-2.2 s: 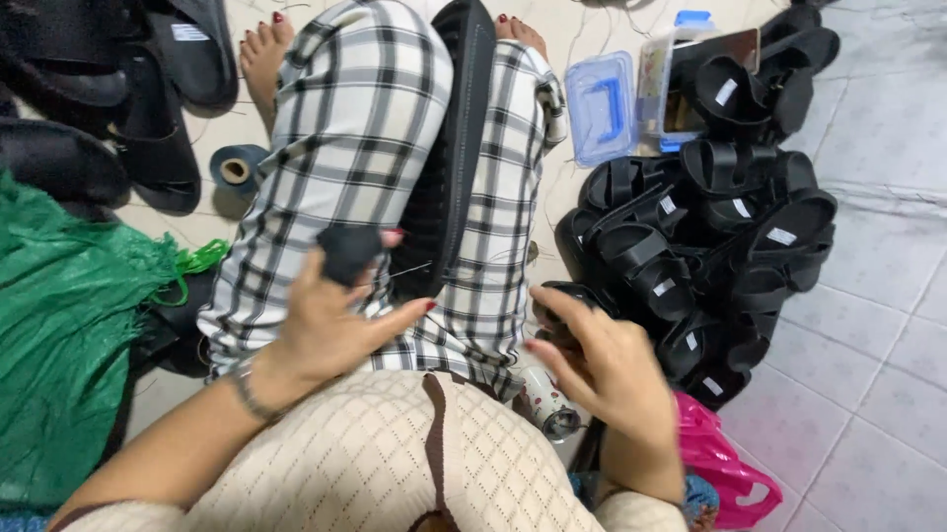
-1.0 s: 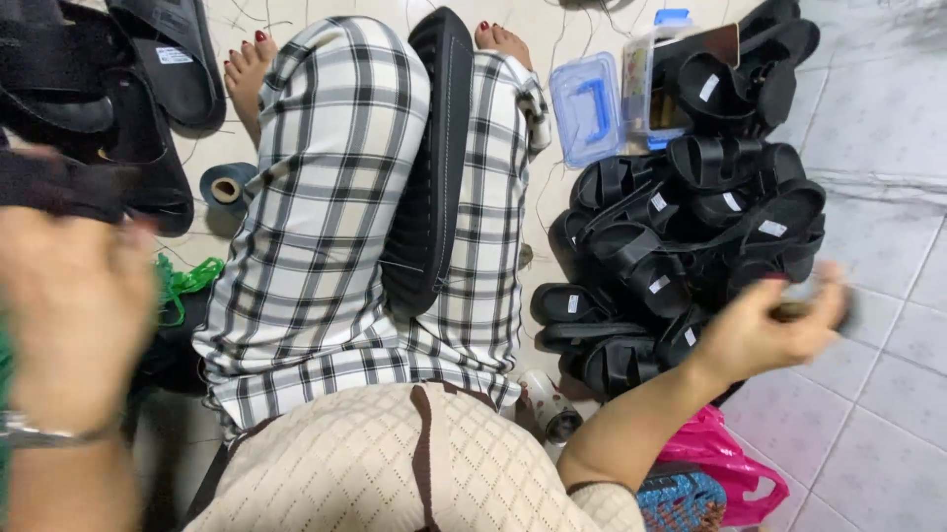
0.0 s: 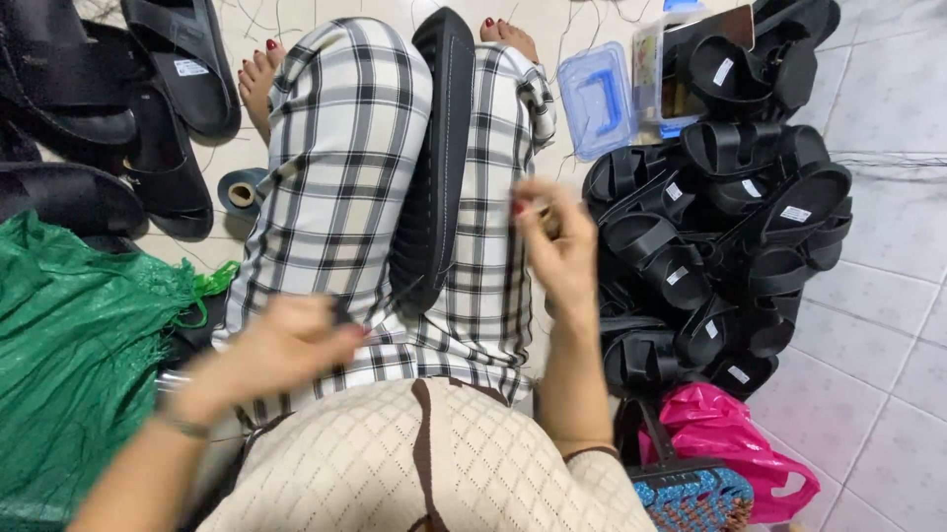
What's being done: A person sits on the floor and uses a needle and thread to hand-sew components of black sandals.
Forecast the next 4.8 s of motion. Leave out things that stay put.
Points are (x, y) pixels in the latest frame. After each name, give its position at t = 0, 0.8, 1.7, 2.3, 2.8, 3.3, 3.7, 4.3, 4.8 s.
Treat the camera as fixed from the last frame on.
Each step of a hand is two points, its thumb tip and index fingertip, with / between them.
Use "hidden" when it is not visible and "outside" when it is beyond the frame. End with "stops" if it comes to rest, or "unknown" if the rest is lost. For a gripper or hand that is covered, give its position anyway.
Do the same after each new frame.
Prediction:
sewing awl with wooden handle: (545, 220) (491, 278) (479, 275) (466, 272) (539, 294) (535, 289) (516, 322) (757, 275) (529, 273)
thin sewing thread: (407, 294) (404, 267) (409, 274) (416, 281) (410, 265) (471, 285) (479, 263) (408, 266) (432, 275)
left hand: (357, 338)/(317, 364) (424, 309)/(441, 177) (443, 315)/(433, 200) (442, 306)/(424, 283) (413, 315)/(377, 230) (442, 303)/(422, 230) (447, 300)/(434, 233) (190, 226)/(163, 191) (381, 325)/(413, 292)
right hand: (518, 211)/(515, 189) (495, 286)/(459, 257) (471, 283)/(458, 257) (480, 272)/(466, 259) (494, 310)/(503, 261) (494, 330)/(495, 290) (494, 331)/(494, 329) (757, 238)/(780, 218) (495, 279)/(488, 292)

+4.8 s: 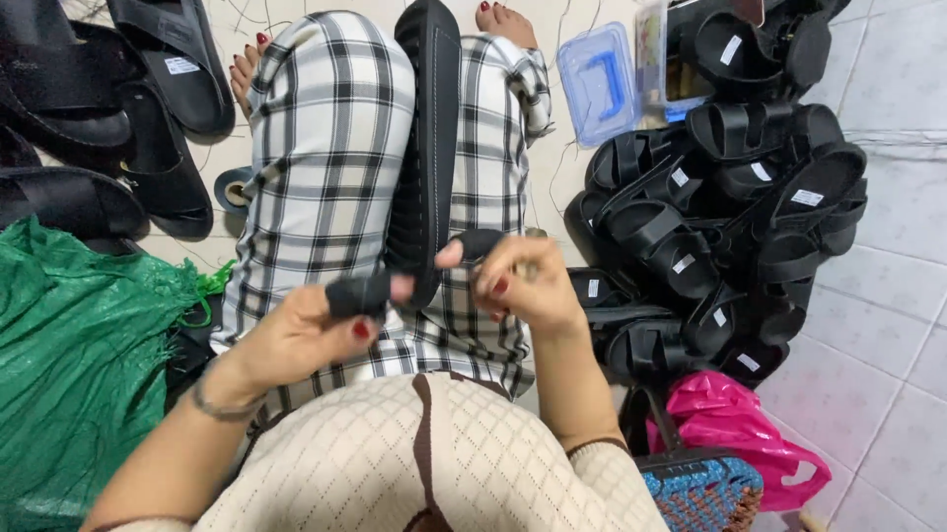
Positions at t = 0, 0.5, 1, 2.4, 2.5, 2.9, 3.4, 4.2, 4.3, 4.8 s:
sewing awl with wooden handle: (521, 272) (514, 230) (483, 270) (461, 268) (457, 272) (466, 290) (517, 302) (660, 280) (813, 265) (523, 303)
thin sewing thread: (422, 275) (404, 301) (399, 271) (396, 274) (402, 277) (421, 282) (405, 266) (398, 255) (400, 263) (410, 288)
left hand: (372, 327)/(405, 293) (380, 357)/(338, 381) (392, 300)/(386, 164) (375, 327)/(383, 320) (373, 322)/(392, 297) (429, 306)/(404, 288) (408, 313)/(362, 226) (296, 259)/(282, 229) (202, 239)/(176, 198) (386, 356)/(387, 368)
right hand: (486, 279)/(479, 291) (473, 213)/(473, 223) (490, 283)/(455, 254) (472, 283)/(470, 269) (466, 288)/(462, 271) (480, 301)/(449, 274) (476, 308)/(487, 270) (657, 226)/(681, 242) (795, 220)/(812, 206) (485, 307)/(479, 311)

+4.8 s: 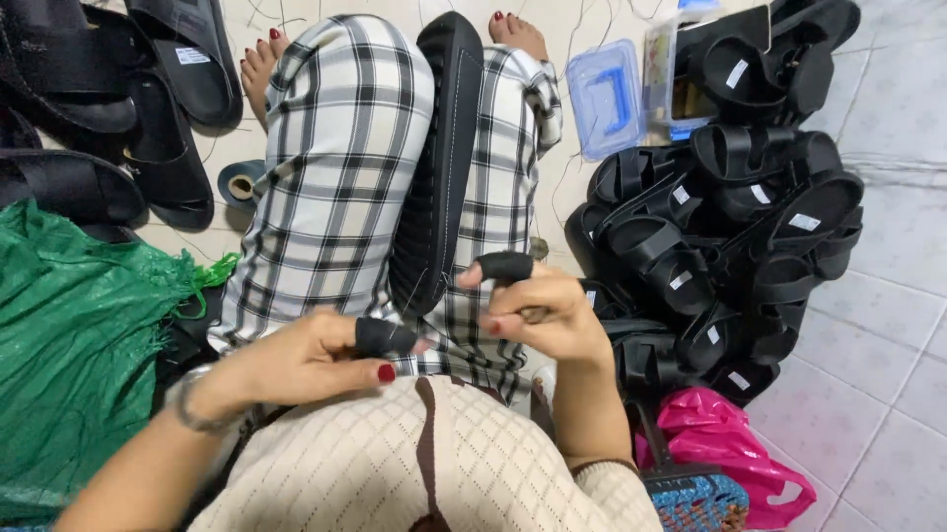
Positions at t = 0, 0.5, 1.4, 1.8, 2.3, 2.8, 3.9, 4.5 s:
sewing awl with wooden handle: (528, 313) (536, 229) (489, 271) (490, 270) (469, 269) (456, 265) (479, 284) (521, 294)
thin sewing thread: (416, 293) (414, 303) (407, 267) (412, 264) (416, 283) (421, 261) (423, 262) (411, 273)
left hand: (389, 360)/(388, 372) (401, 356)/(356, 375) (426, 315)/(441, 175) (434, 303)/(425, 206) (405, 299)/(379, 283) (436, 311)/(410, 292) (411, 274)/(401, 227) (391, 330)/(360, 338)
right hand: (490, 316)/(484, 319) (506, 198)/(500, 214) (496, 283)/(461, 254) (498, 286)/(459, 251) (478, 277)/(485, 269) (475, 283)/(457, 264) (504, 278)/(487, 251) (479, 290)/(478, 284)

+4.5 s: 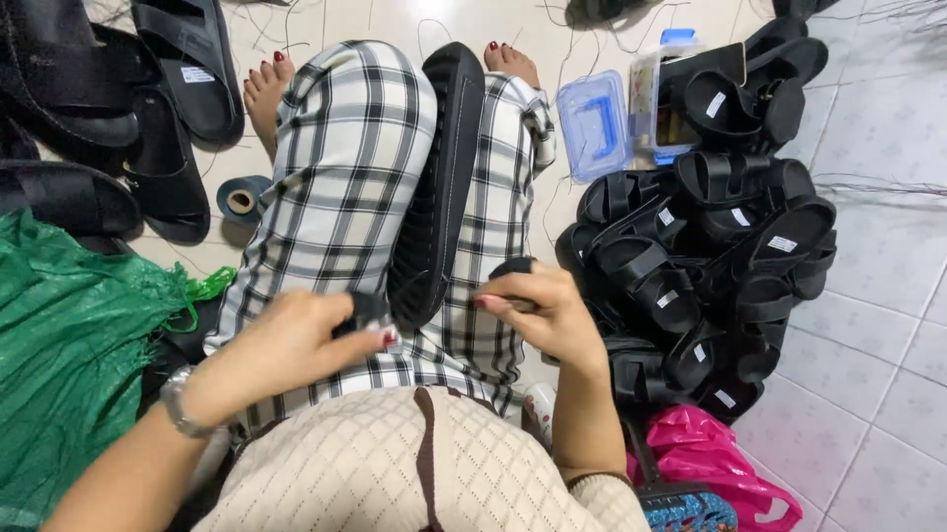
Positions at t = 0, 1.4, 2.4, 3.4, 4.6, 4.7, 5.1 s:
black sandal with ridged sole and white stitching: (440, 186) (429, 229) (438, 218) (447, 216) stops
sewing awl with wooden handle: (518, 304) (451, 304) (474, 317) (457, 305) (474, 317) (482, 320) (514, 318)
thin sewing thread: (411, 282) hidden (400, 313) (415, 301) (446, 303) (449, 308) (470, 298)
left hand: (390, 338)/(360, 347) (411, 365)/(385, 324) (412, 354)/(419, 228) (392, 349)/(404, 339) (443, 340)/(412, 264) (443, 334)/(416, 263) (438, 323)/(415, 263)
right hand: (477, 300)/(477, 294) (423, 307)/(441, 242) (478, 331)/(443, 299) (468, 317)/(461, 303) (458, 319)/(460, 305) (459, 318)/(459, 309) (502, 312)/(488, 307)

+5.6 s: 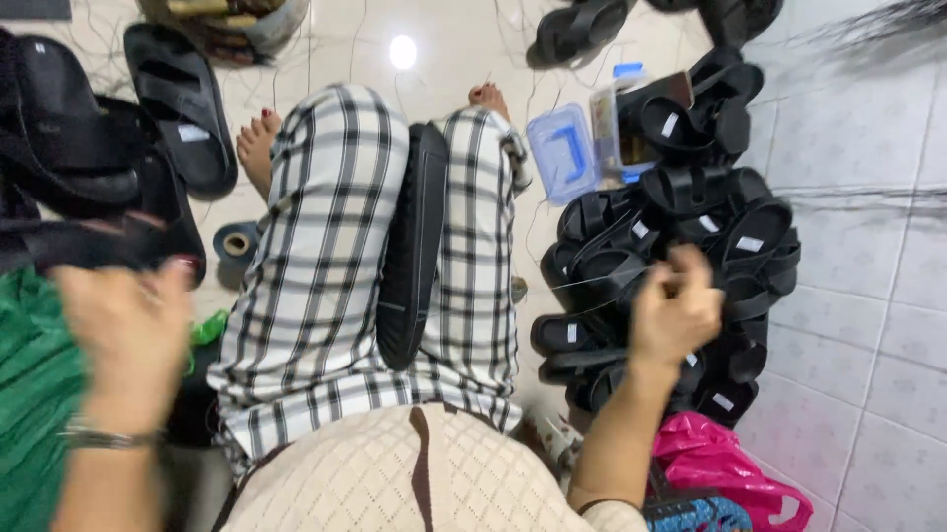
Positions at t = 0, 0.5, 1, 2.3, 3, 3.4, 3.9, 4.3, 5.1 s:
black sandal with ridged sole and white stitching: (413, 245) (413, 245) (413, 245) (413, 245) (426, 258) (430, 254) (417, 252) (412, 259) (412, 259)
sewing awl with wooden handle: (673, 284) (495, 327) (487, 273) (495, 295) (464, 346) (465, 340) (428, 333) (415, 333) (464, 353)
thin sewing thread: (397, 309) (395, 321) (391, 340) (399, 322) (383, 344) (391, 341) (385, 332) stops
left hand: (189, 277)/(148, 256) (366, 373)/(335, 391) (367, 400)/(325, 425) (26, 334)/outside (401, 383)/(400, 252) (404, 381)/(409, 258) (393, 370)/(354, 320) (362, 356)/(366, 339) (397, 383)/(368, 308)
right hand: (657, 272)/(662, 259) (455, 331)/(451, 332) (452, 257)/(453, 263) (477, 296)/(478, 247) (472, 357)/(436, 332) (476, 362)/(431, 326) (435, 352)/(426, 323) (428, 350)/(422, 345) (446, 357)/(440, 340)

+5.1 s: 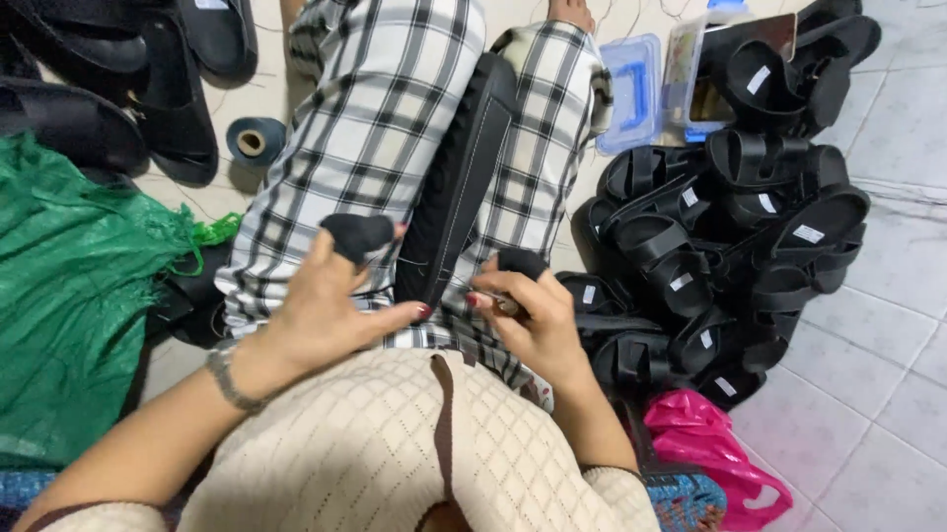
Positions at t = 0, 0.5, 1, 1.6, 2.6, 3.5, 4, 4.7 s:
sewing awl with wooden handle: (502, 303) (479, 305) (726, 300) (531, 264) (495, 280) (491, 279) (485, 283) (484, 276)
left hand: (423, 321)/(403, 237) (424, 305)/(423, 237) (248, 207)/(225, 195) (394, 294)/(377, 269) (426, 319)/(444, 169) (412, 296)/(393, 239) (386, 304)/(393, 294) (395, 276)/(399, 249)
right hand: (480, 304)/(477, 284) (501, 305)/(494, 294) (700, 270)/(715, 240) (501, 264)/(495, 276) (503, 296)/(466, 261) (505, 296)/(482, 254) (486, 287)/(460, 251) (490, 290)/(442, 239)

